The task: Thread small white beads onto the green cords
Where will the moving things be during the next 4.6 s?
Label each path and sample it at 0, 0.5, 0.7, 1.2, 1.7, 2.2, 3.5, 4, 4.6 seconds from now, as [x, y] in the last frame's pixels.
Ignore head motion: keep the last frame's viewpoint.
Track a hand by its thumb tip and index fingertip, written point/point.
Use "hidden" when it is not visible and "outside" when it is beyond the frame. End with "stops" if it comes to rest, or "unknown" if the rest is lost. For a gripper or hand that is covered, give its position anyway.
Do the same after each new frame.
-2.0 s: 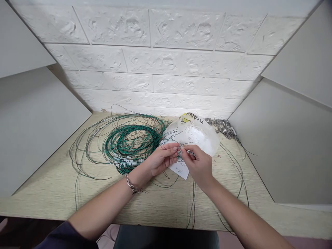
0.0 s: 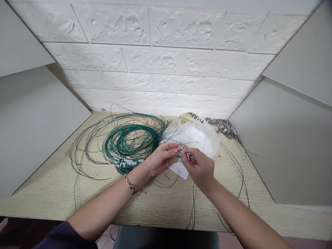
left hand: [179, 151]/[177, 147] [179, 153]/[178, 148] [180, 154]/[181, 148] [181, 154]/[181, 150] stops

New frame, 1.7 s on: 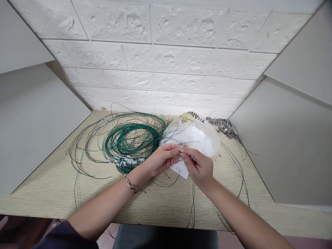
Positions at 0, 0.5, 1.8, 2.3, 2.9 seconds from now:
right hand: [183, 156]/[180, 152] [186, 152]/[186, 155] [185, 150]/[184, 152] stops

